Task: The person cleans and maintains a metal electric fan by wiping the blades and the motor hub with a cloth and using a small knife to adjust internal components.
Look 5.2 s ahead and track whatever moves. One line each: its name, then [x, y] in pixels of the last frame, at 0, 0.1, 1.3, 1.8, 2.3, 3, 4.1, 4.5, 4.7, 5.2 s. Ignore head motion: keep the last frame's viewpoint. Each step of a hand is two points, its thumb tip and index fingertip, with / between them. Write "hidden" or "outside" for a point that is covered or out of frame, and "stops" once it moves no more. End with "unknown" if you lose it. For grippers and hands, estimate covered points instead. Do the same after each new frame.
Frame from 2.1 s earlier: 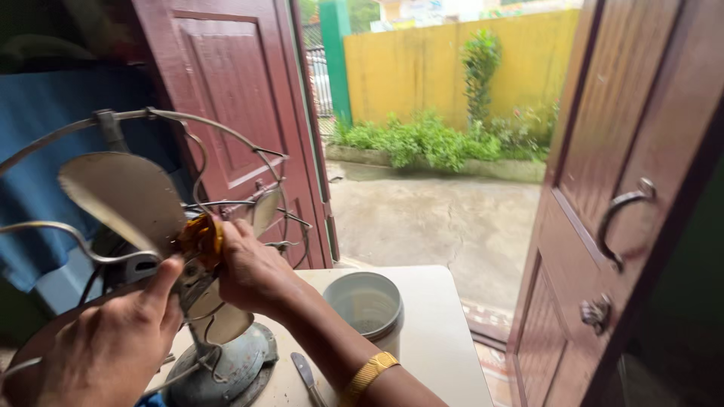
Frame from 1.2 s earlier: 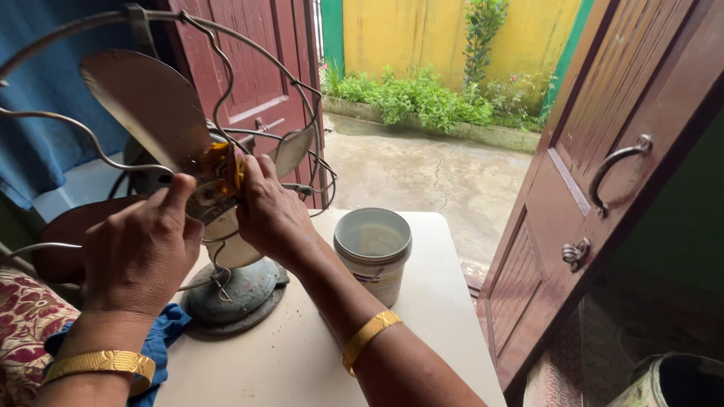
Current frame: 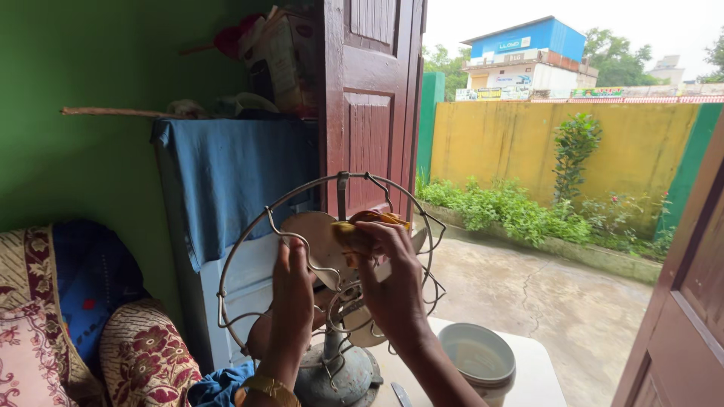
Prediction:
yellow-orange cleaning cloth: [364, 230] [316, 216] [347, 220] [343, 227] [339, 226] [424, 253] [376, 214] [388, 220] [363, 241] [382, 250]
metal table fan: [334, 296] [334, 298] [350, 291] [336, 297] [330, 289] [351, 299] [335, 290] [332, 292] [331, 288] [332, 297]
left hand: [294, 241]/[297, 237] [293, 232]/[315, 218] [259, 248]/[330, 227] [274, 250]/[331, 235] [268, 247]/[326, 231] [347, 259]/[353, 245] [344, 225]/[350, 223] [353, 231]/[357, 230] [357, 228]/[357, 229] [368, 238]/[371, 250]
right hand: [355, 248]/[358, 221] [318, 236]/[320, 211] [317, 247]/[324, 230] [326, 259]/[326, 234] [317, 256]/[313, 231] [439, 257]/[430, 238] [385, 215]/[378, 199] [396, 216]/[396, 205] [375, 251]/[371, 241] [395, 243]/[391, 236]

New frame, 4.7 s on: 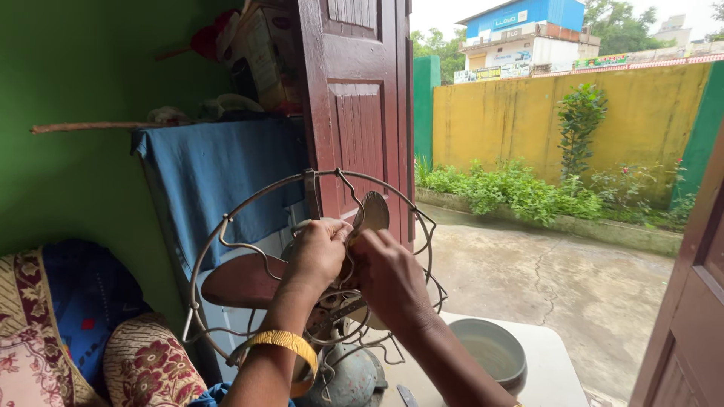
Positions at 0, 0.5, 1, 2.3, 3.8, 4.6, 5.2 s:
yellow-orange cleaning cloth: [354, 243] [376, 251] [377, 231] [361, 263] [340, 234] [352, 254] [337, 229]
left hand: [348, 228]/[349, 229] [361, 238]/[365, 250] [362, 241]/[362, 246] [364, 239]/[359, 243] [305, 204]/[299, 190] [310, 200]/[301, 187] [312, 202]/[305, 188]
right hand: [368, 252]/[363, 242] [390, 242]/[385, 235] [395, 227]/[390, 220] [356, 264]/[365, 262] [339, 233]/[338, 221] [341, 253]/[341, 250] [339, 226]/[332, 210]

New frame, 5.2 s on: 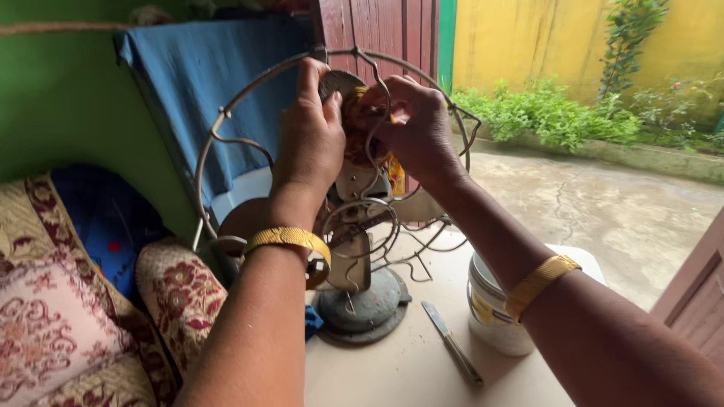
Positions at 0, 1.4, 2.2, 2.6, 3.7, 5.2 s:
yellow-orange cleaning cloth: [364, 124] [365, 128] [371, 128] [371, 154] [368, 180] [369, 156]
left hand: [333, 89]/[324, 71] [340, 100]/[337, 115] [337, 112]/[334, 121] [335, 102]/[336, 131] [343, 101]/[339, 131] [341, 120]/[339, 114]
right hand: [366, 121]/[358, 101] [358, 123]/[367, 111] [370, 108]/[376, 96] [368, 146]/[364, 136] [364, 176]/[360, 172] [369, 153]/[370, 140]

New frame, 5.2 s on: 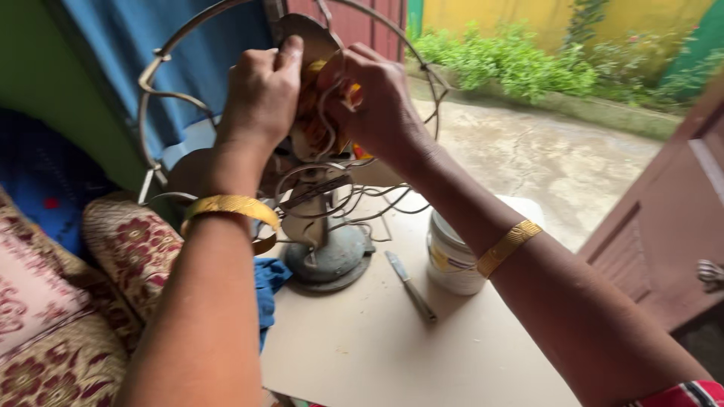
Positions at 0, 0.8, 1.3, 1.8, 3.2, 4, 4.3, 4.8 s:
yellow-orange cleaning cloth: [326, 102] [350, 51] [351, 133] [344, 121] [369, 123] [363, 109] [358, 111] [373, 118]
metal table fan: [308, 170] [330, 162] [325, 169] [342, 161] [334, 160] [313, 160] [311, 162] [331, 168]
left hand: [295, 58]/[293, 51] [290, 20]/[305, 84] [281, 35]/[281, 93] [287, 29]/[283, 14] [338, 93]/[315, 116] [327, 120]/[318, 125] [324, 123]/[318, 123] [337, 125]/[330, 131]
right hand: [326, 99]/[327, 83] [352, 48]/[348, 24] [357, 121]/[341, 112] [351, 122]/[336, 120] [381, 110]/[370, 97] [380, 99]/[375, 83] [380, 96]/[376, 72] [388, 110]/[390, 79]

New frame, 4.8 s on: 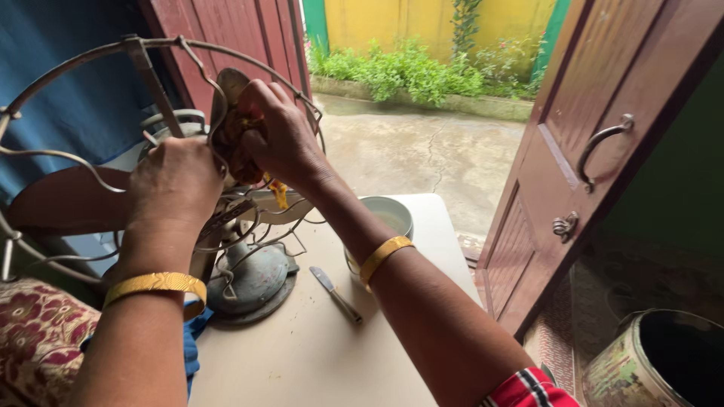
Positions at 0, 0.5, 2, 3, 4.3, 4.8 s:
yellow-orange cleaning cloth: [242, 145] [252, 144] [255, 119] [251, 155] [211, 144] [217, 154]
metal table fan: [215, 198] [230, 201] [221, 203] [203, 205] [177, 210] [199, 209]
left hand: [211, 156]/[207, 162] [218, 155]/[211, 162] [238, 156]/[224, 158] [216, 165]/[225, 146] [206, 171]/[209, 163] [181, 104]/[174, 84]
right hand: [256, 134]/[250, 106] [258, 130]/[256, 103] [272, 108]/[273, 90] [253, 147]/[244, 136] [220, 152]/[216, 148] [225, 159]/[221, 142]

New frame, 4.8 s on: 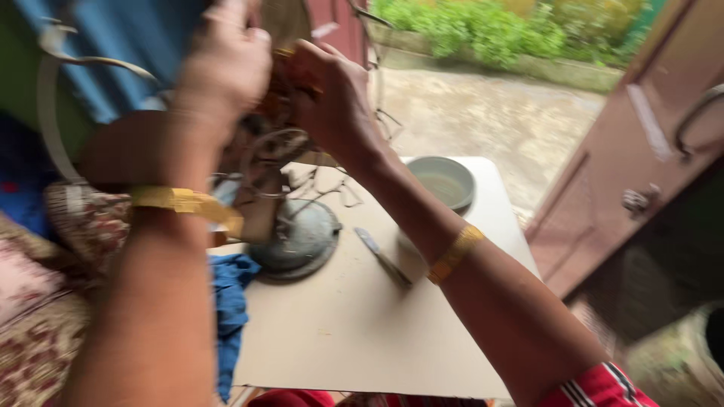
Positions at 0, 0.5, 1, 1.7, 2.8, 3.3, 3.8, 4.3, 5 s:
yellow-orange cleaning cloth: [288, 85] [292, 92] [268, 76] [309, 42] outside [350, 4] [260, 46] [279, 33] [268, 95]
metal table fan: [266, 141] [274, 146] [248, 126] [244, 138] [244, 143] [245, 140] [240, 146] [263, 128] [253, 139]
left hand: [257, 26]/[251, 6] [272, 35]/[271, 6] [230, 9]/outside [218, 40]/[180, 11] [209, 32]/[216, 54] [258, 36]/[250, 70] outside outside/[237, 25] outside/[214, 2]
right hand: [295, 91]/[293, 72] [286, 95]/[289, 79] [267, 80]/[259, 74] [338, 48]/[319, 2] outside outside [282, 79]/[264, 42] [288, 38]/[301, 19] [274, 105]/[276, 79]

